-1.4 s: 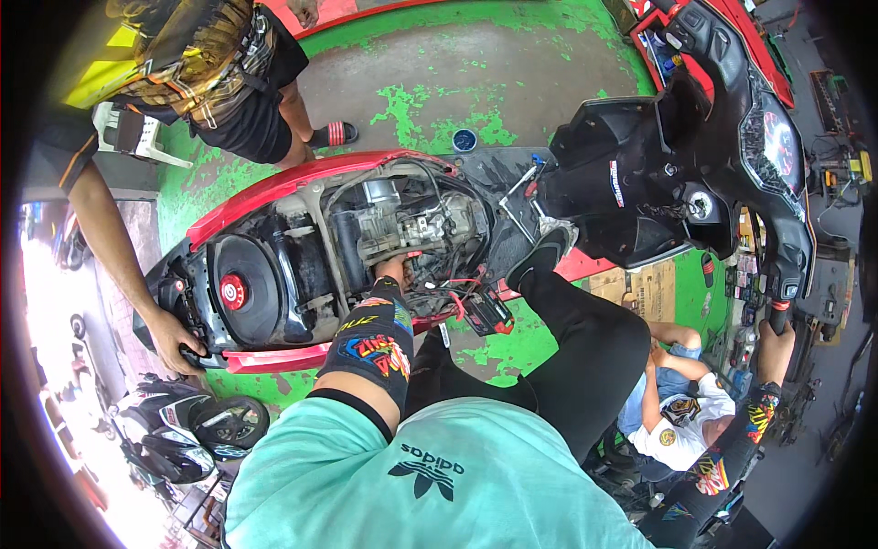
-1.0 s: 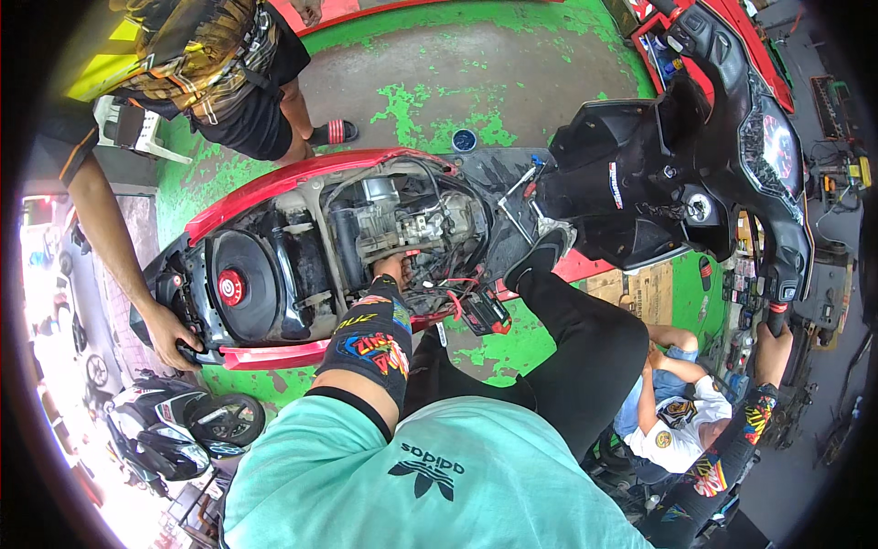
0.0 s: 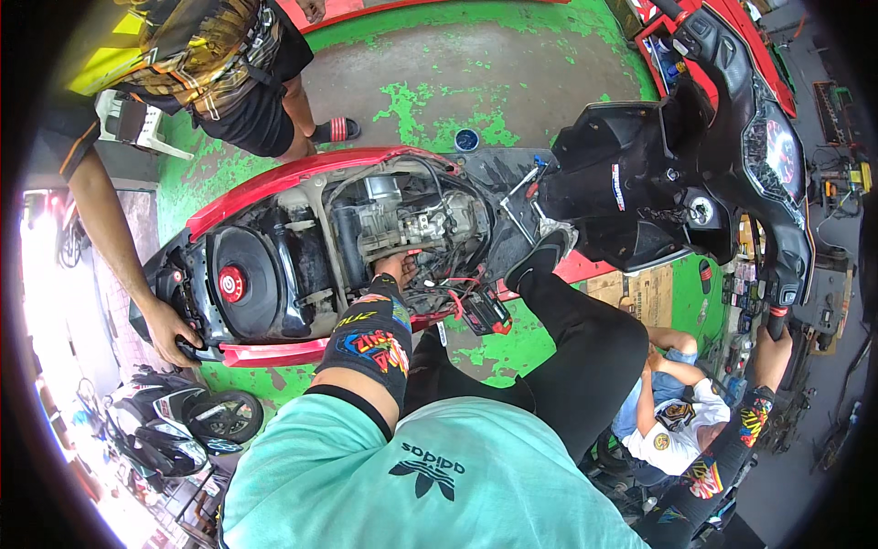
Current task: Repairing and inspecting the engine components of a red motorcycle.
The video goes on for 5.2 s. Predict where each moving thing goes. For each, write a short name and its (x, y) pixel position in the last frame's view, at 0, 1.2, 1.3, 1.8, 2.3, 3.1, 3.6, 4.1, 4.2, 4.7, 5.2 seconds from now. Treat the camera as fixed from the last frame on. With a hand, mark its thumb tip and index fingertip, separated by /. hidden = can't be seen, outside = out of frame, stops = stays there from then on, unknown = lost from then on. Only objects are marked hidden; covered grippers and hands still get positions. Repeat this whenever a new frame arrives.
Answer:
left hand: (403, 251)/(407, 253) (414, 257)/(393, 229) (413, 258)/(398, 211) (411, 254)/(407, 210) (409, 256)/(406, 211) (401, 256)/(405, 210) (406, 249)/(402, 206) (402, 221)/(398, 216) stops

